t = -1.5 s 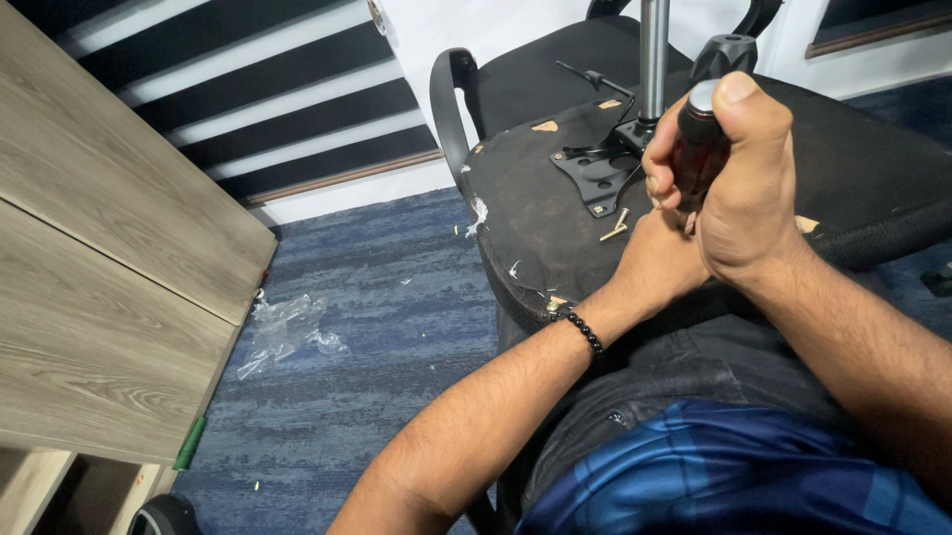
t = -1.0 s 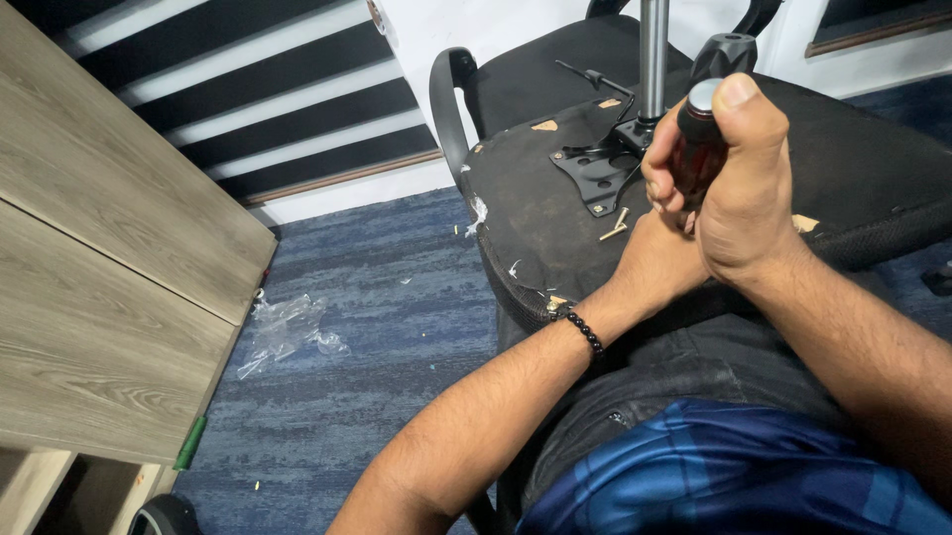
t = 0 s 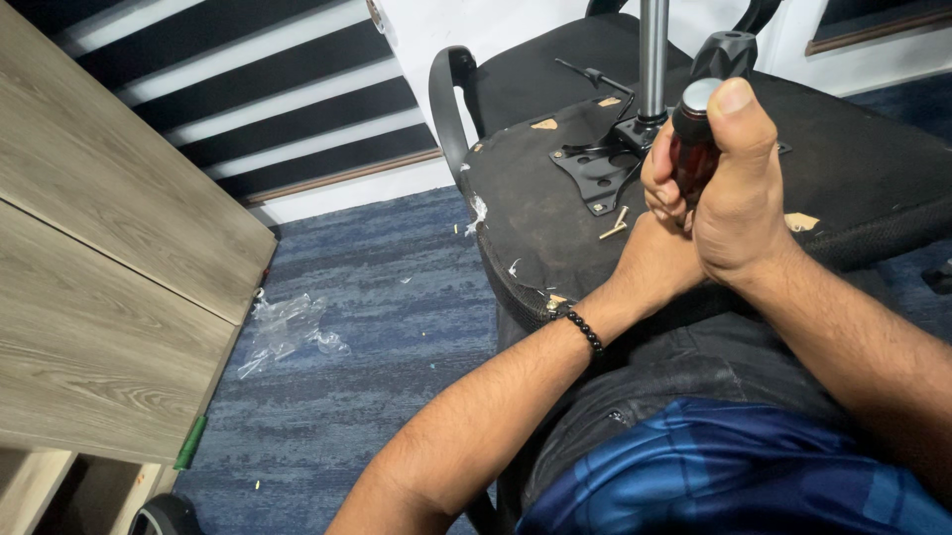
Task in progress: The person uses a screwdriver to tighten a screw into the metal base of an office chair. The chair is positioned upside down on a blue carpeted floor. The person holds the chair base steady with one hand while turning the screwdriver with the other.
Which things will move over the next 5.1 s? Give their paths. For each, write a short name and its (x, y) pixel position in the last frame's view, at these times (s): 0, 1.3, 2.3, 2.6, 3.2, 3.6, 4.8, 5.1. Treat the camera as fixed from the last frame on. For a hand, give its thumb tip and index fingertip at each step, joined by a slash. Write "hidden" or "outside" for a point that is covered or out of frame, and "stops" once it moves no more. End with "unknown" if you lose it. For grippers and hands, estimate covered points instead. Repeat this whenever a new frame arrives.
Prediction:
right hand: (740, 95)/(668, 176) (740, 100)/(665, 179) (742, 110)/(667, 182) stops

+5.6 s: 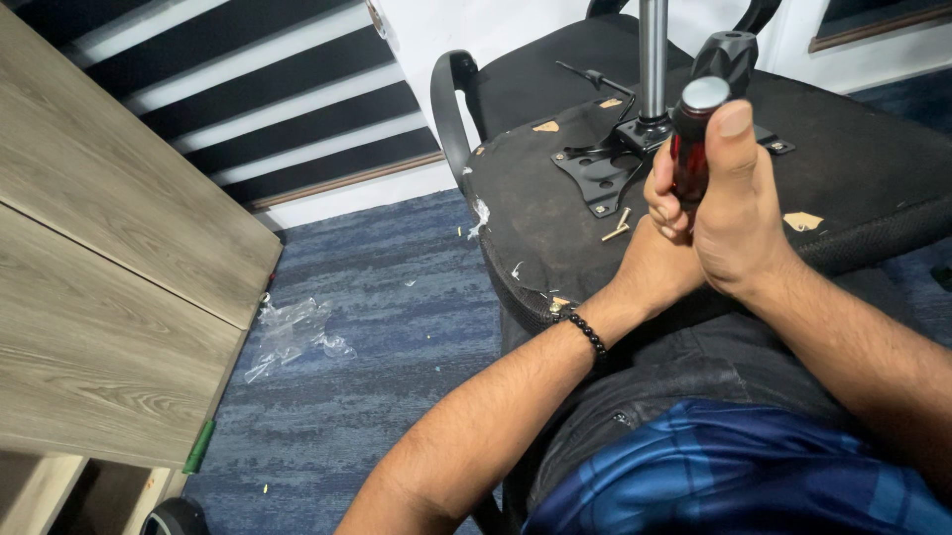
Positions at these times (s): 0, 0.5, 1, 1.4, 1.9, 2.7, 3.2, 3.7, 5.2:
red and black screwdriver: (689, 160) (696, 152) (696, 153) (695, 153) (698, 152) (703, 152) (704, 151) (705, 148) (707, 156)
left hand: (731, 240)/(722, 229) (730, 232)/(711, 240) (731, 235)/(712, 239) (730, 234)/(708, 243) (728, 235)/(706, 243) (727, 238)/(707, 243) (725, 236)/(706, 241) (726, 235)/(715, 242) (722, 222)/(721, 180)
right hand: (744, 123)/(668, 191) (748, 118)/(675, 181) (742, 115)/(670, 183) (740, 121)/(670, 185) (746, 121)/(670, 182) (752, 121)/(674, 182) (760, 119)/(676, 183) (768, 115)/(681, 175) (783, 82)/(695, 202)

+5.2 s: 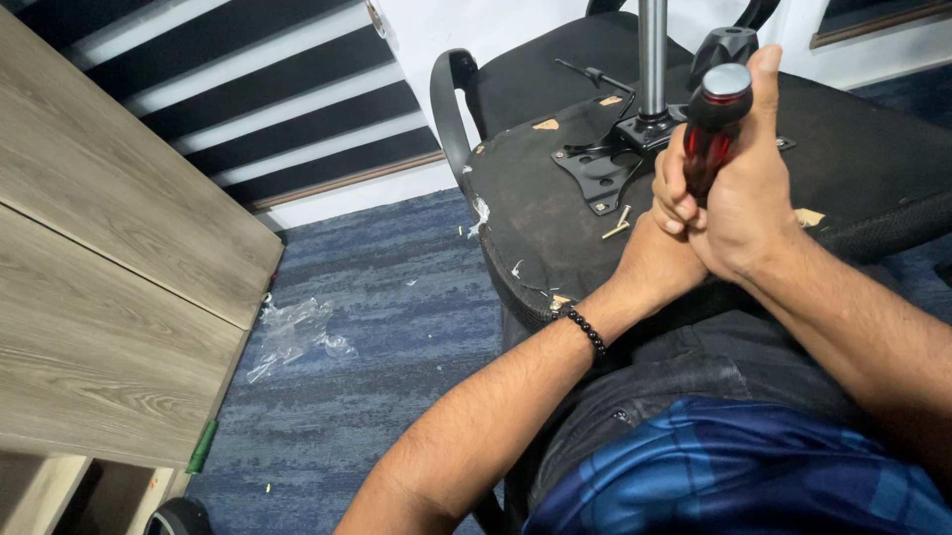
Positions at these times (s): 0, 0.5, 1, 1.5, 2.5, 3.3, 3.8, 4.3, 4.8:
red and black screwdriver: (708, 152) (701, 133) (706, 143) (679, 157) (674, 149) (684, 149) (686, 204) (658, 145) (661, 141)
left hand: (724, 218)/(723, 176) (722, 220)/(720, 205) (729, 225)/(719, 210) (730, 242)/(715, 241) (732, 231)/(723, 237) (730, 213)/(731, 244) (732, 219)/(721, 229) (724, 229)/(718, 227) (725, 229)/(721, 225)
right hand: (785, 76)/(697, 198) (765, 94)/(694, 161) (779, 92)/(685, 138) (707, 94)/(648, 132) (662, 93)/(658, 143) (673, 45)/(684, 70) (678, 12)/(676, 77) (585, 140)/(622, 183) (589, 131)/(621, 171)

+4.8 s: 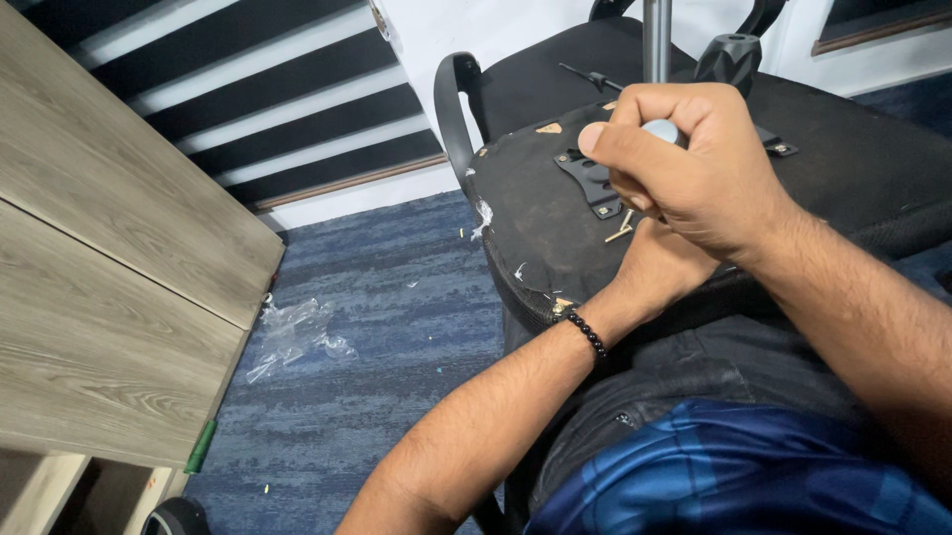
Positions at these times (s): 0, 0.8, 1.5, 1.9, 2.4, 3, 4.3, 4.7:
red and black screwdriver: (665, 147) (649, 168) (685, 144) (676, 135) (650, 156) (660, 154) (670, 156) (667, 160)
right hand: (595, 136)/(626, 176) (586, 165)/(607, 198) (620, 131)/(655, 109) (615, 114)/(627, 128) (642, 88)/(647, 141) (659, 81)/(668, 104) (692, 63)/(647, 139) (683, 70)/(641, 145)

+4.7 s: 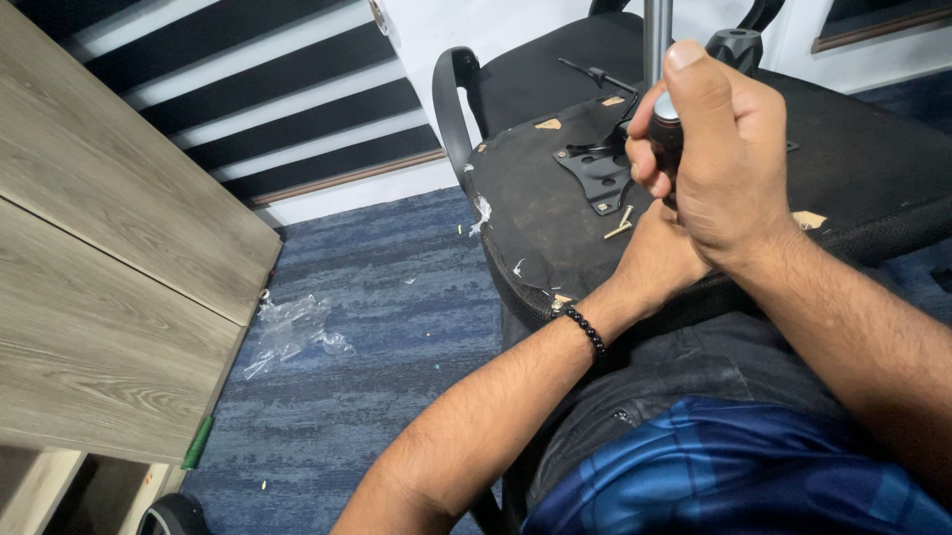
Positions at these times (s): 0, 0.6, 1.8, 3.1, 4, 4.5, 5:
red and black screwdriver: (668, 152) (658, 160) (657, 154) (667, 179) (665, 193) (672, 201) (686, 213)
left hand: (740, 238)/(722, 229) (733, 238)/(722, 223) (731, 246)/(717, 243) (737, 243)/(723, 209) (734, 254)/(719, 218) (733, 259)/(718, 220) (732, 258)/(722, 227)
right hand: (687, 57)/(643, 135) (678, 85)/(635, 172) (670, 87)/(641, 149) (687, 118)/(640, 187) (682, 146)/(636, 199) (700, 175)/(644, 209) (716, 195)/(651, 217)

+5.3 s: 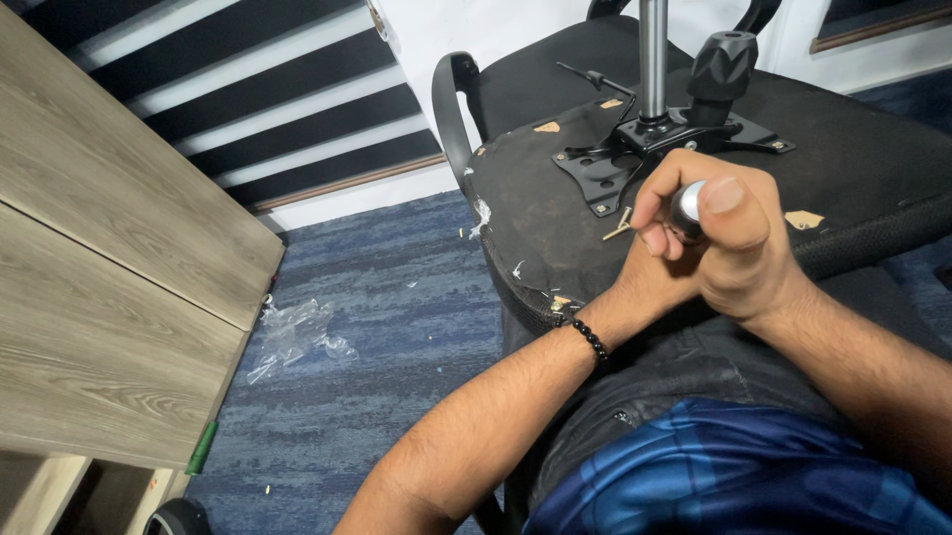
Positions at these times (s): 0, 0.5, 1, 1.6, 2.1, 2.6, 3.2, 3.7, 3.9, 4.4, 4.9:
red and black screwdriver: (689, 218) (714, 222) (718, 227) (679, 157) (676, 163) (670, 151) (712, 142) (687, 145) (677, 146) (696, 144) (694, 145)
left hand: (732, 264)/(714, 231) (733, 260)/(716, 211) (729, 263)/(715, 220) (744, 231)/(731, 214) (730, 218)/(718, 235) (731, 220)/(730, 240) (731, 215)/(733, 241) (732, 214)/(734, 245) (728, 207)/(725, 248) (734, 215)/(726, 231) (731, 217)/(722, 238)
right hand: (707, 200)/(649, 221) (740, 192)/(666, 225) (739, 201)/(670, 232) (701, 70)/(679, 137) (661, 57)/(670, 107) (661, 44)/(635, 107) (735, 44)/(690, 115) (682, 38)/(671, 97) (673, 37)/(649, 88) (746, 12)/(673, 130) (695, 64)/(682, 118)

